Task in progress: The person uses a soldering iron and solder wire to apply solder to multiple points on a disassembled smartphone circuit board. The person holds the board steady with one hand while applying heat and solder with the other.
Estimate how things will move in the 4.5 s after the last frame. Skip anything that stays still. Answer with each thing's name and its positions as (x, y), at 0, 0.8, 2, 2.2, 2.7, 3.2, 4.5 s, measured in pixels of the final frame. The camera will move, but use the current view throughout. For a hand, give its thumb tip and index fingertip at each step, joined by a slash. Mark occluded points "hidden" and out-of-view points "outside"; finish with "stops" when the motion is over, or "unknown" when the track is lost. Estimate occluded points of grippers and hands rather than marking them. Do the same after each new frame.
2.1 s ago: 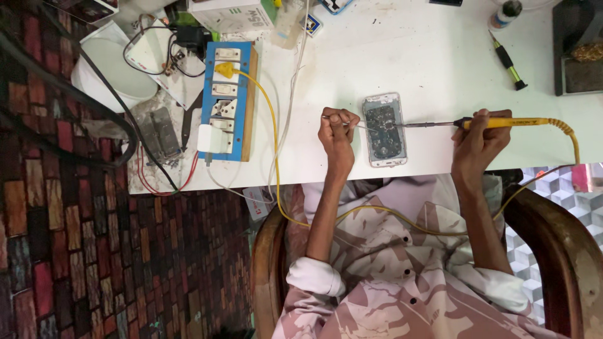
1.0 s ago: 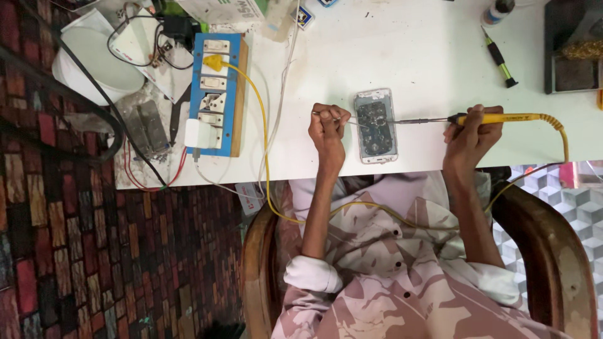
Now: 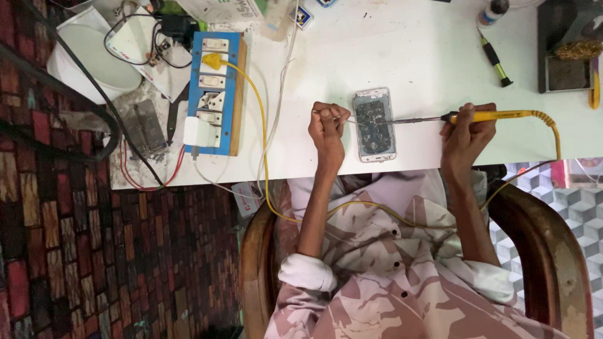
yellow soldering iron: (460, 117) (452, 121) (465, 116) (464, 116) (461, 122) (457, 125) (429, 166)
right hand: (470, 105)/(466, 113) (462, 106)/(462, 115) (481, 100)/(474, 109) (479, 100)/(474, 107) (474, 111)/(469, 119) (467, 117)/(467, 121) (418, 155)/(430, 154)

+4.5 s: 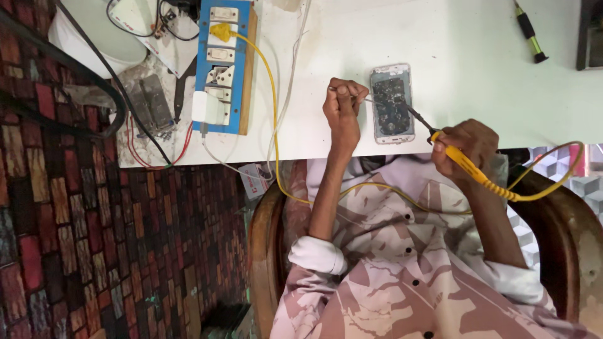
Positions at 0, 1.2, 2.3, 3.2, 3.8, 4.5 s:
yellow soldering iron: (449, 149) (491, 103) (488, 107) (476, 103) stops
thin silver solder wire: (361, 98) (359, 100) (361, 101) (360, 97) (359, 110) (371, 88)
left hand: (341, 85)/(352, 94) (338, 87)/(349, 96) (340, 90)/(351, 97) (341, 83)/(351, 91) (335, 99)/(349, 103) (340, 82)/(356, 85)
right hand: (437, 137)/(450, 135) (508, 92)/(501, 102) (507, 91)/(496, 104) (486, 86)/(486, 97) stops

